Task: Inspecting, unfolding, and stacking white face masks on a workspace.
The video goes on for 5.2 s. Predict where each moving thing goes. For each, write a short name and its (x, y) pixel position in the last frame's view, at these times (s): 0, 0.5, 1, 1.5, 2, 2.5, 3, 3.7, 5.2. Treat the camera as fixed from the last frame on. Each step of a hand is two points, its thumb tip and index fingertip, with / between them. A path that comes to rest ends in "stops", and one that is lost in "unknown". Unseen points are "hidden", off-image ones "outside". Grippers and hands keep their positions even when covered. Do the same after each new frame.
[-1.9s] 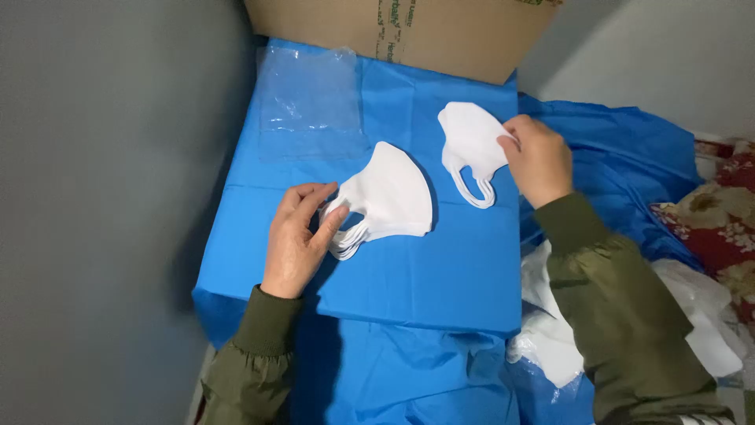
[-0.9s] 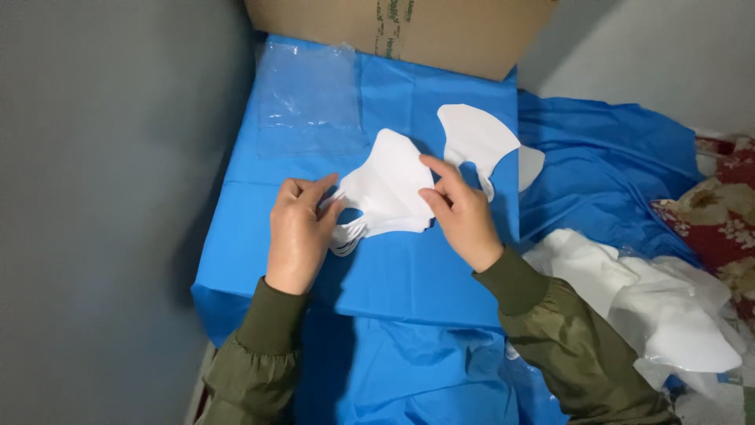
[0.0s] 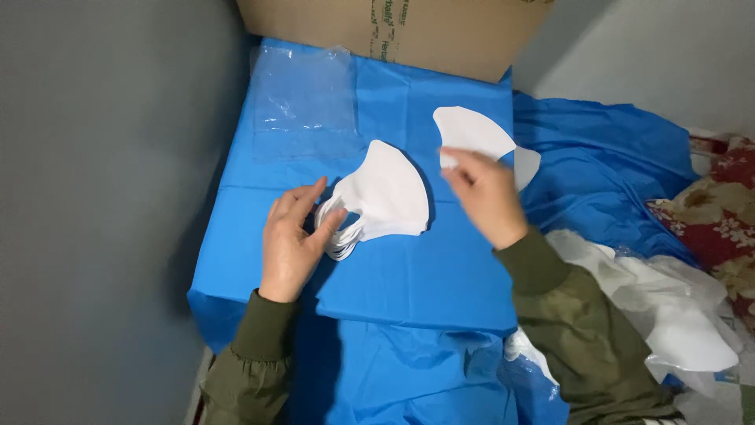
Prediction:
white face mask: (475, 133) (467, 137) (481, 135) (412, 160) (384, 185) (384, 192) (388, 191) (388, 191) hidden
white face mask: hidden hidden hidden (476, 136) (476, 136) (476, 136) (469, 137) (475, 132) (382, 191)
left hand: (342, 214)/(325, 181) (332, 203)/(316, 182) (333, 202)/(316, 179) (348, 192)/(338, 156) (333, 217)/(326, 181) (325, 218)/(345, 190) (339, 210)/(317, 172) (341, 211)/(324, 180) (327, 221)/(338, 190)
right hand: (445, 169)/(440, 153) (477, 146)/(497, 116) (510, 131)/(510, 126) (452, 177)/(459, 133) (419, 192)/(412, 163) (421, 200)/(404, 184) (480, 151)/(506, 111) (498, 132)/(502, 125) (418, 198)/(404, 186)

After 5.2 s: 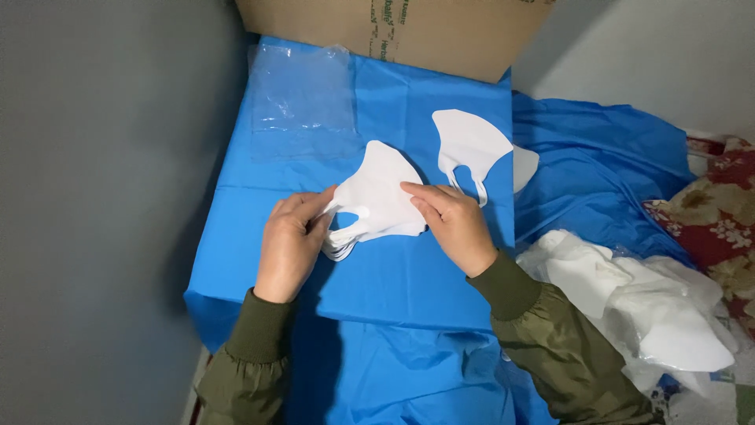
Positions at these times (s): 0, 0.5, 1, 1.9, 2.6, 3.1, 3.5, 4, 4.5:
white face mask: (472, 141) (468, 140) (470, 138) (404, 156) (381, 190) (387, 190) (387, 190) hidden hidden
white face mask: hidden hidden hidden (472, 136) (472, 136) (462, 143) (466, 144) (454, 153) (392, 178)
left hand: (326, 221)/(336, 190) (336, 209)/(319, 181) (337, 209)/(319, 182) (348, 184)/(331, 146) (328, 218)/(333, 180) (339, 206)/(318, 178) (336, 205)/(317, 178) (371, 203)/(340, 144) (336, 194)/(331, 171)
right hand: (417, 199)/(403, 187) (479, 147)/(497, 110) (478, 152)/(497, 124) (442, 173)/(445, 133) (413, 195)/(399, 179) (473, 143)/(481, 114) (477, 146)/(490, 123) (500, 154)/(491, 148) (428, 185)/(429, 148)

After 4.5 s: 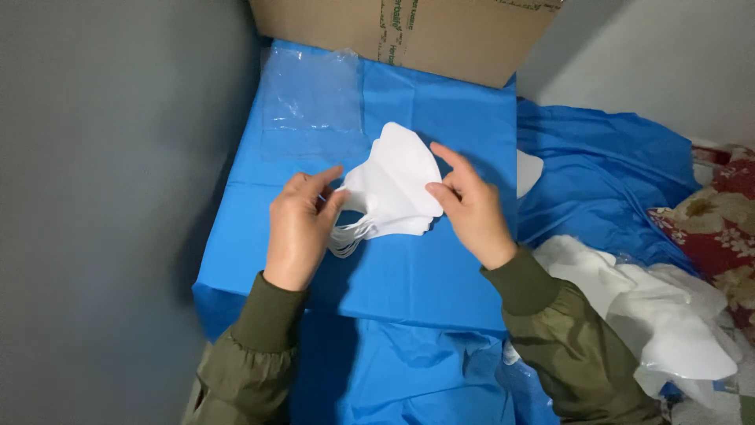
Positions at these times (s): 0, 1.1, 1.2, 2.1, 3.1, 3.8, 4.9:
white face mask: (399, 175) (403, 190) (405, 189) hidden hidden hidden hidden
stack of white face masks: (387, 213) (390, 202) (392, 201) (384, 230) (376, 230) (370, 235) (357, 243)
left hand: (343, 193)/(339, 170) (397, 191)/(361, 185) (397, 193)/(364, 179) (396, 255)/(375, 214) (389, 250)/(368, 221) (323, 285)/(322, 231) (286, 132)/(289, 131)
right hand: (433, 186)/(435, 149) (415, 212)/(434, 170) (414, 214)/(436, 168) (397, 250)/(413, 186) (398, 258)/(392, 196) (402, 237)/(429, 175) (389, 247)/(403, 186)

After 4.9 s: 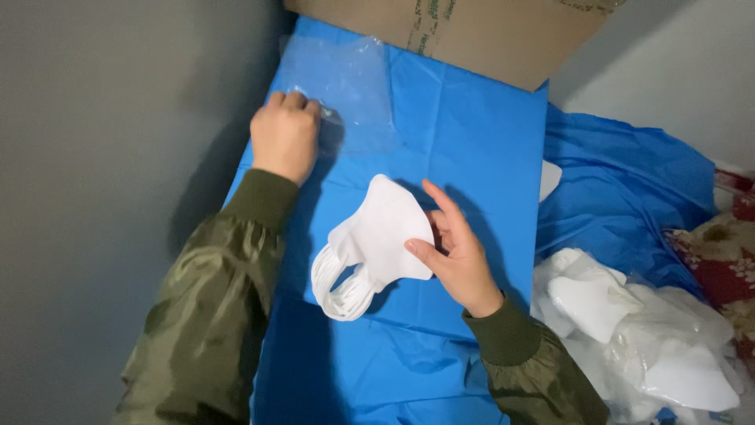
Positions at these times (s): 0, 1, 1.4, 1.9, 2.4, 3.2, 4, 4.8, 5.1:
stack of white face masks: (377, 238) (382, 228) (382, 223) (375, 216) (366, 212) (370, 197) (348, 156) stops
clear plastic bag: (339, 94) (388, 140) (386, 156) (374, 153) (363, 153) (355, 164) (345, 164) stops
left hand: (309, 113)/(313, 112) (362, 186)/(371, 168) (370, 208)/(322, 159) (367, 207)/(314, 144) (351, 203)/(308, 152) (323, 223)/(303, 178) (324, 228)/(311, 177) (340, 214)/(323, 182) (352, 225)/(357, 200)
right hand: (410, 245)/(430, 183) (410, 225)/(403, 199) (409, 222)/(406, 192) (377, 274)/(394, 194) (400, 230)/(374, 198) (387, 213)/(349, 188) (365, 193)/(327, 158) (380, 235)/(363, 196) (380, 236)/(366, 196)

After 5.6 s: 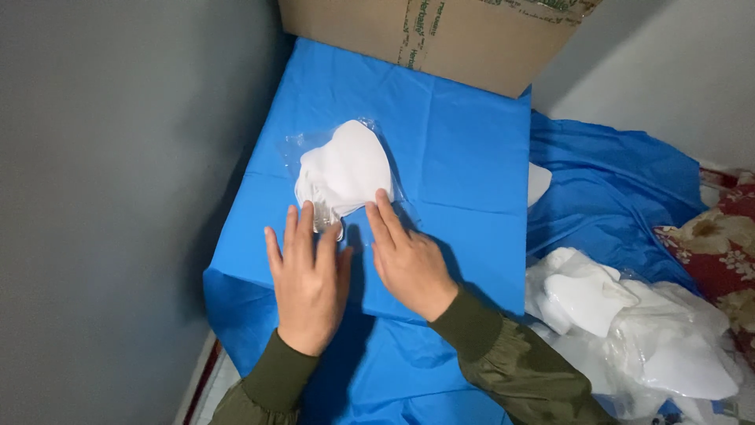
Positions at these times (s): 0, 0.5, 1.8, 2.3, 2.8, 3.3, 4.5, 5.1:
stack of white face masks: (346, 170) (349, 171) (366, 174) (365, 178) (372, 210) (508, 283) hidden hidden
clear plastic bag: (347, 175) (349, 178) (365, 179) (363, 177) (367, 210) (501, 278) hidden hidden
stack of white face masks: (538, 181) (538, 181) (538, 181) (538, 181) (538, 181) (538, 181) (520, 191) (559, 203)
clear plastic bag: hidden hidden hidden hidden hidden (547, 176) (521, 187) (555, 198)
left hand: (348, 249)/(335, 224) (325, 226)/(325, 195) (360, 255)/(341, 218) (335, 212)/(320, 209) (364, 244)/(362, 229) (454, 307)/(456, 256) (314, 278)/(318, 257) (308, 275)/(307, 253)
right hand: (381, 241)/(367, 204) (374, 274)/(366, 246) (410, 213)/(406, 210) (409, 199)/(409, 188) (424, 214)/(428, 181) (544, 307)/(556, 263) (521, 202)/(539, 209) (562, 232)/(566, 227)

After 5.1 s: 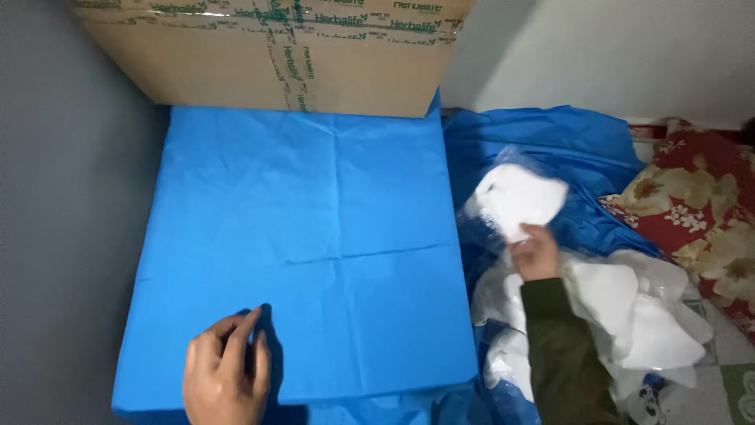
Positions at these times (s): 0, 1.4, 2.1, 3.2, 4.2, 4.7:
stack of white face masks: (519, 201) (326, 263) (316, 271) (391, 187) (336, 252) (336, 252)
clear plastic bag: (512, 198) (348, 213) (270, 125) (229, 158) stops
white face mask: hidden hidden hidden hidden (410, 163) (332, 241)
left hand: (260, 331)/(255, 308) (266, 206)/(285, 195) (163, 110)/(183, 99) (274, 235)/(248, 207) (245, 226)/(242, 214) (276, 268)/(267, 232)
right hand: (524, 231)/(527, 226) (347, 281)/(353, 237) (351, 267)/(362, 226) (430, 168)/(446, 141) (435, 167)/(442, 164) (370, 240)/(372, 215)

